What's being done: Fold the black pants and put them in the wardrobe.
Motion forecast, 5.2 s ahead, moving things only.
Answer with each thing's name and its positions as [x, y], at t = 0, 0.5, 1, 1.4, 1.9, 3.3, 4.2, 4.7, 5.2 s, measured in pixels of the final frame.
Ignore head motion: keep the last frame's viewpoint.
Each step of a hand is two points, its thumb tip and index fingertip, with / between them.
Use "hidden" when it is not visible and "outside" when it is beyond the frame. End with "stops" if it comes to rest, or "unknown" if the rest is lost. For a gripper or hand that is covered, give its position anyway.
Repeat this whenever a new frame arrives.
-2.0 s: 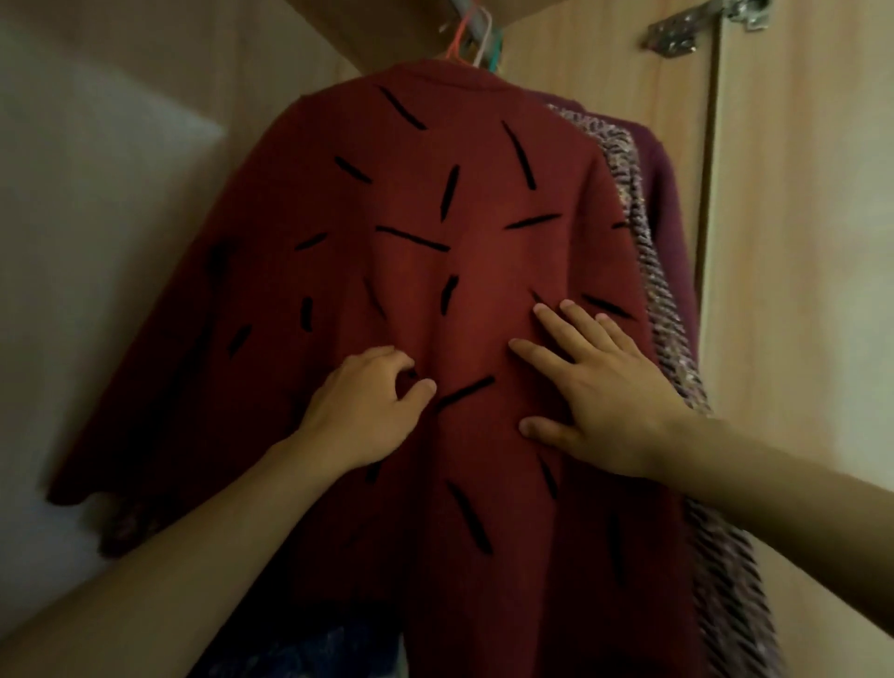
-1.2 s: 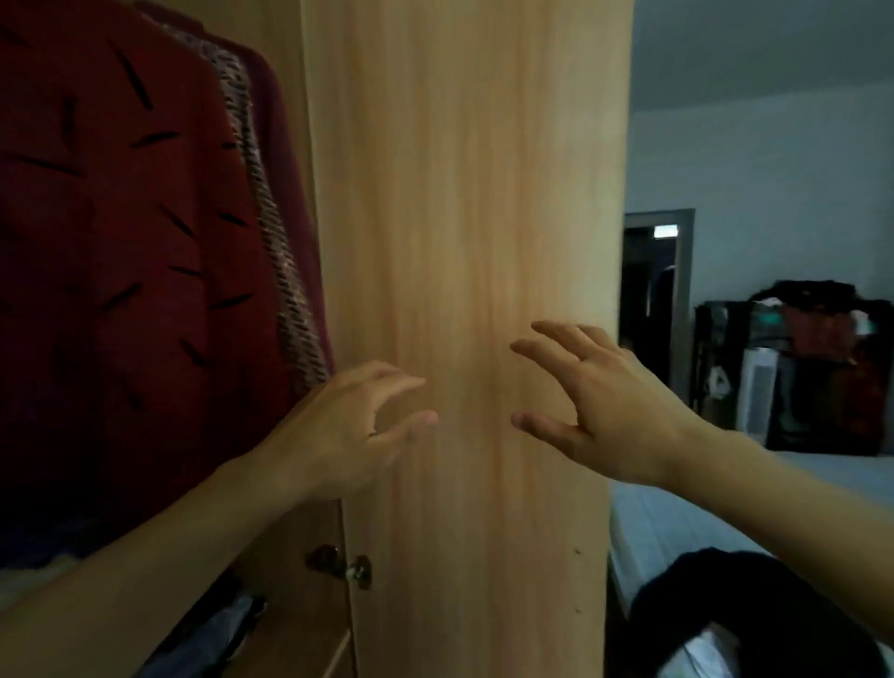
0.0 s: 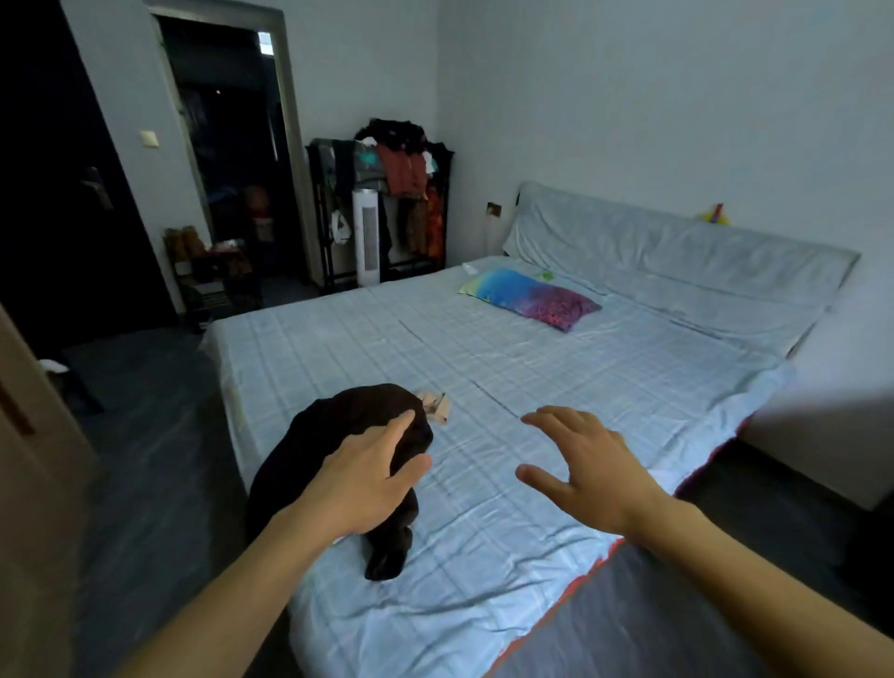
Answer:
black pants: [342, 426] [342, 426] [342, 426] [342, 426] [342, 426] [363, 417] [519, 356] [556, 335] [539, 344]
left hand: [428, 452]/[411, 405] [530, 410]/[501, 381] [486, 383]/[464, 392] [428, 384]/[409, 386] [384, 448]/[369, 458] [361, 431]/[349, 427] [518, 296]/[519, 282] [561, 254]/[569, 241] [521, 283]/[528, 264]
right hand: [517, 467]/[523, 412] [578, 402]/[573, 380] [534, 375]/[529, 360] [474, 363]/[469, 349] [427, 409]/[417, 399] [393, 397]/[390, 398] [556, 334]/[555, 330] [585, 291]/[578, 243] [575, 255]/[578, 249]

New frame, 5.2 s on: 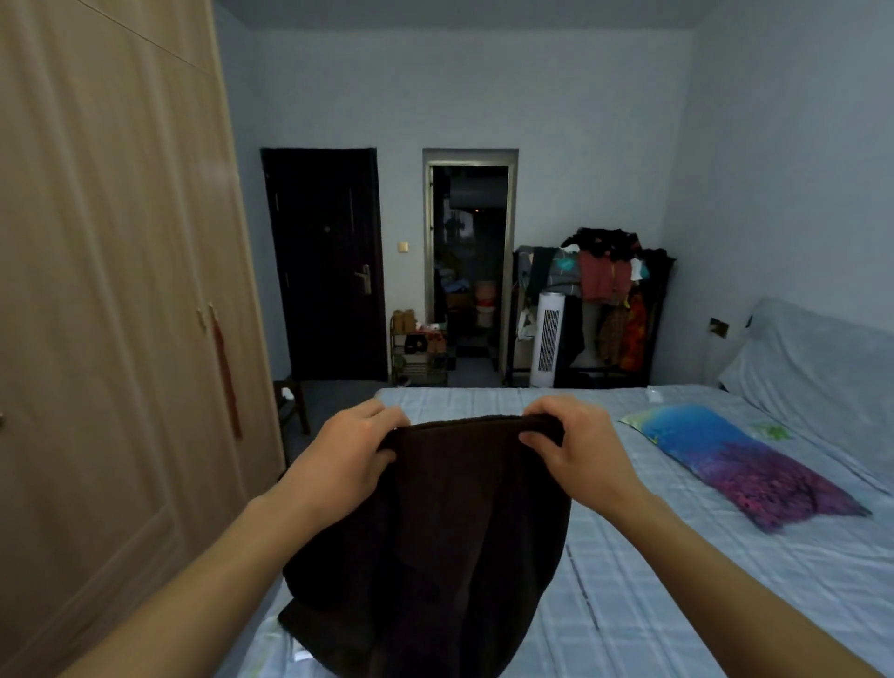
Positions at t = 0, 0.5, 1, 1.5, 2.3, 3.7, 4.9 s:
black pants: [440, 545] [448, 601] [513, 551] [734, 491] [808, 489] [615, 457] [625, 490]
left hand: [393, 453]/[412, 431] [376, 546]/[375, 527] [395, 415]/[399, 397] [528, 221]/[563, 166] [647, 288]/[667, 262] [600, 408]/[596, 406] [610, 448]/[616, 444]
right hand: [522, 434]/[522, 427] [559, 444]/[558, 438] [662, 410]/[671, 401] outside outside [613, 407]/[623, 407] [615, 464]/[611, 442]

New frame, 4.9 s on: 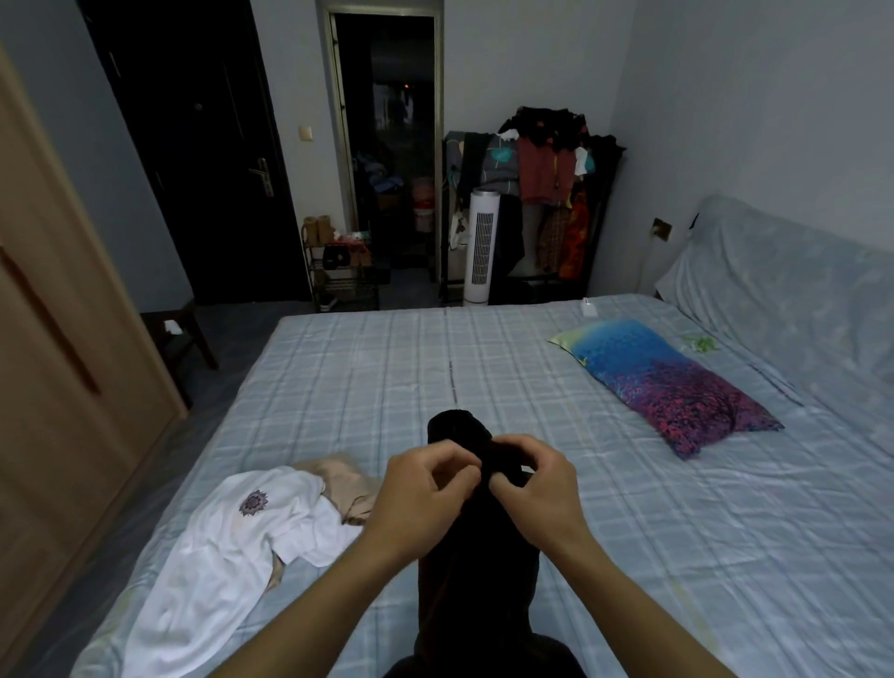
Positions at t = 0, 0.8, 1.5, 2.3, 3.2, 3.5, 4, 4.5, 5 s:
black pants: [478, 573] [488, 559] [523, 542] [488, 523] [542, 549] [541, 578] [529, 427] [489, 385] [510, 191]
left hand: [478, 468]/[487, 460] [438, 497]/[455, 449] [467, 473]/[484, 406] [444, 450]/[423, 417] [476, 474]/[465, 399] [469, 419]/[445, 341] unknown
right hand: [492, 477]/[489, 443] [530, 469]/[517, 441] [574, 448]/[560, 413] [556, 425]/[548, 398] [574, 396]/[575, 374] [617, 295]/[622, 266] unknown

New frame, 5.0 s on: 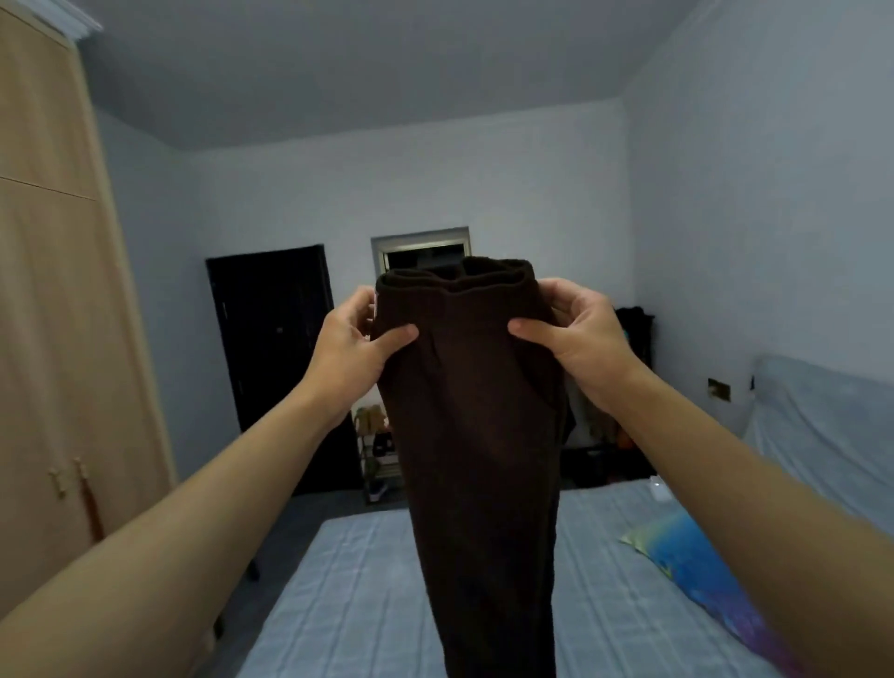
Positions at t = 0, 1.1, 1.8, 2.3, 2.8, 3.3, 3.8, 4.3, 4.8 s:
black pants: [482, 475] outside outside outside outside outside outside outside outside

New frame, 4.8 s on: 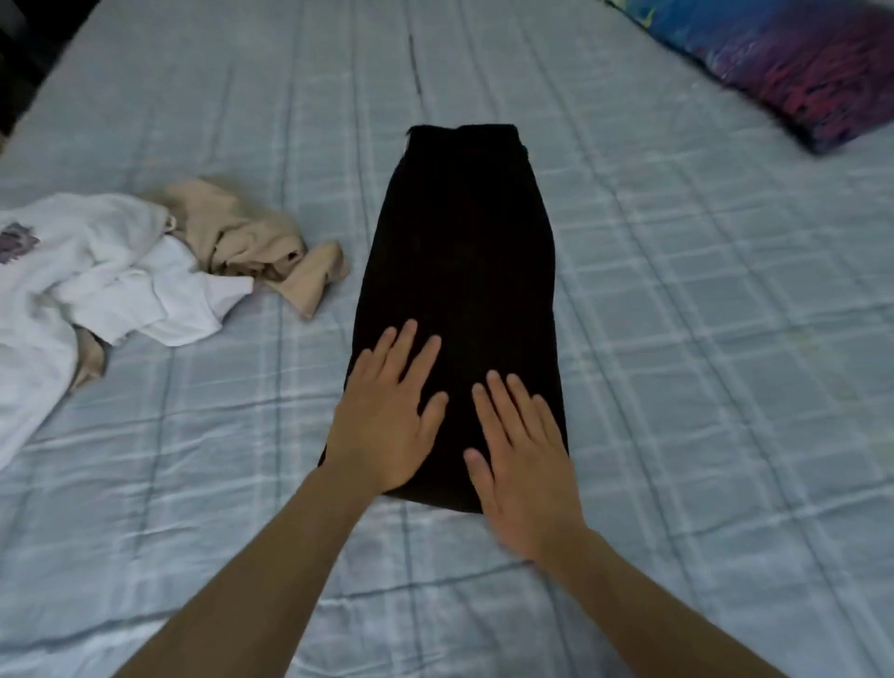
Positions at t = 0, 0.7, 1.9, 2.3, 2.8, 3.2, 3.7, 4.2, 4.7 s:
black pants: [454, 322] [453, 312] [464, 166] [467, 181] [463, 166] [462, 169] [464, 176] [465, 168] [472, 37]
left hand: [441, 391]/[431, 338] [381, 482]/[407, 393] [444, 154]/[457, 112] [448, 131]/[456, 116] [451, 151]/[447, 118] [462, 223]/[447, 159] [424, 260]/[443, 173] [436, 242]/[441, 165] [421, 94]/[451, 17]
right hand: [471, 444]/[484, 387] [532, 480]/[506, 418] [482, 100]/[504, 82] [491, 149]/[497, 123] [445, 214]/[478, 157] [456, 247]/[479, 158] [471, 249]/[482, 167] [473, 235]/[486, 161] [497, 101]/[497, 30]

